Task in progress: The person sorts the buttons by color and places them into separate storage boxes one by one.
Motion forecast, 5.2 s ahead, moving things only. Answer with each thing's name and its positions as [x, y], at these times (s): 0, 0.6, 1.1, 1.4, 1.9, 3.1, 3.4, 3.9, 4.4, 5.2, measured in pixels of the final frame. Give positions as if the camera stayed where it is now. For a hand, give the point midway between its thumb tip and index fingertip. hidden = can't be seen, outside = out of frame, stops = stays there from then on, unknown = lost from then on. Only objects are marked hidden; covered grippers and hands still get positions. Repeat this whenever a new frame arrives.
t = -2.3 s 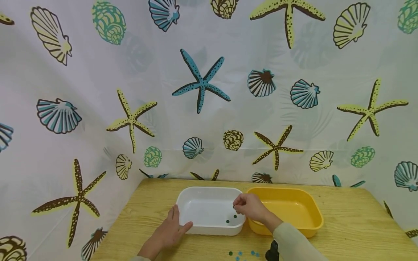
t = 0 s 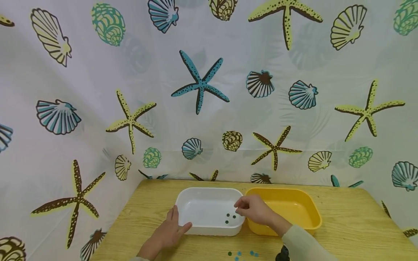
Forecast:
dark green button: hidden hidden hidden hidden hidden hidden hidden [234, 237] [236, 221] [234, 213]
right hand: [222, 201] [219, 224] [219, 240] [216, 247] [215, 253] [216, 251] [217, 244] [221, 227] [222, 212] [221, 204]

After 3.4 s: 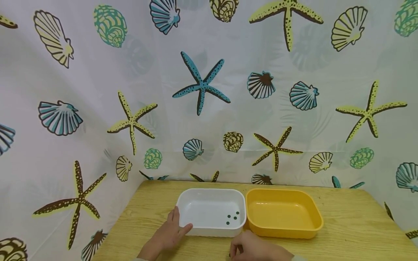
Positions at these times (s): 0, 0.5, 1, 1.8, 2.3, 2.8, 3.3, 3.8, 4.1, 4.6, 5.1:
dark green button: hidden [235, 238] [237, 222] [236, 214] [235, 209] [234, 206] [234, 204] [233, 202] [233, 201] [232, 211] [232, 211]
right hand: [218, 245] [222, 228] [223, 213] [222, 205] [221, 202] [221, 200] [221, 198] [220, 196] [220, 194] [221, 194] [221, 201]

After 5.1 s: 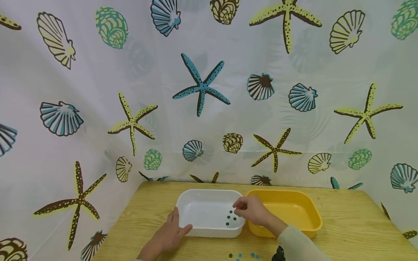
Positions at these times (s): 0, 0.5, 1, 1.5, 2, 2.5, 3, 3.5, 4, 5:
dark green button: [231, 255] [231, 255] [231, 255] [231, 255] [231, 255] [230, 255] [230, 255] [230, 254] [231, 244] [232, 228]
right hand: [221, 202] [219, 219] [218, 234] [217, 242] [215, 244] [216, 244] [216, 244] [216, 241] [218, 232] [219, 217]

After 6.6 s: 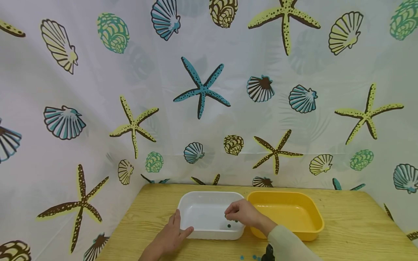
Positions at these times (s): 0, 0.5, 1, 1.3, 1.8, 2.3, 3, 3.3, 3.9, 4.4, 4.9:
dark green button: [226, 216] [224, 214] [228, 228] stops
left hand: [177, 209] [177, 209] [177, 209] [177, 209] [177, 209] [176, 207] [208, 211] [220, 226] [229, 249] [229, 253] [228, 252]
right hand: [213, 207] [211, 206] [211, 205] [211, 203] [216, 202] [227, 200] [262, 197] [276, 200] [288, 205] stops

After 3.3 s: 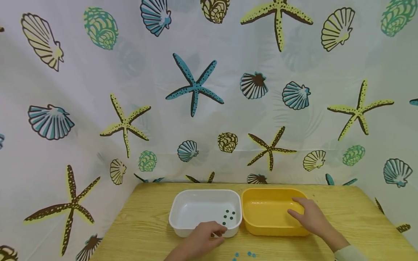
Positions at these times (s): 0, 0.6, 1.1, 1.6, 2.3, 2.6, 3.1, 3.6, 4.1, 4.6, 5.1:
light blue button: [234, 260] [234, 260] hidden hidden hidden hidden [235, 256] [247, 237] [254, 216] [259, 212] [258, 210]
left hand: [214, 225] [224, 246] [224, 251] [222, 250] [222, 251] [222, 249] [223, 246] [233, 229] [240, 209] [244, 204] [243, 202]
right hand: [270, 197] [282, 202] stops

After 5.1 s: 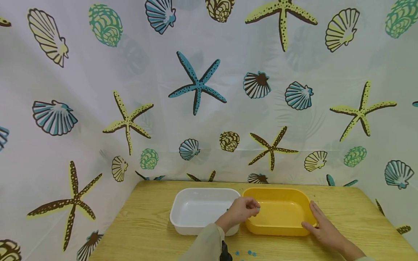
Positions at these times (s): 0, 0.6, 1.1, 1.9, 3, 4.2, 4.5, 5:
light blue button: [259, 209] [257, 207] [256, 206] hidden [250, 218] stops
left hand: [244, 201] [242, 200] [242, 199] [241, 197] [236, 231] [225, 242] stops

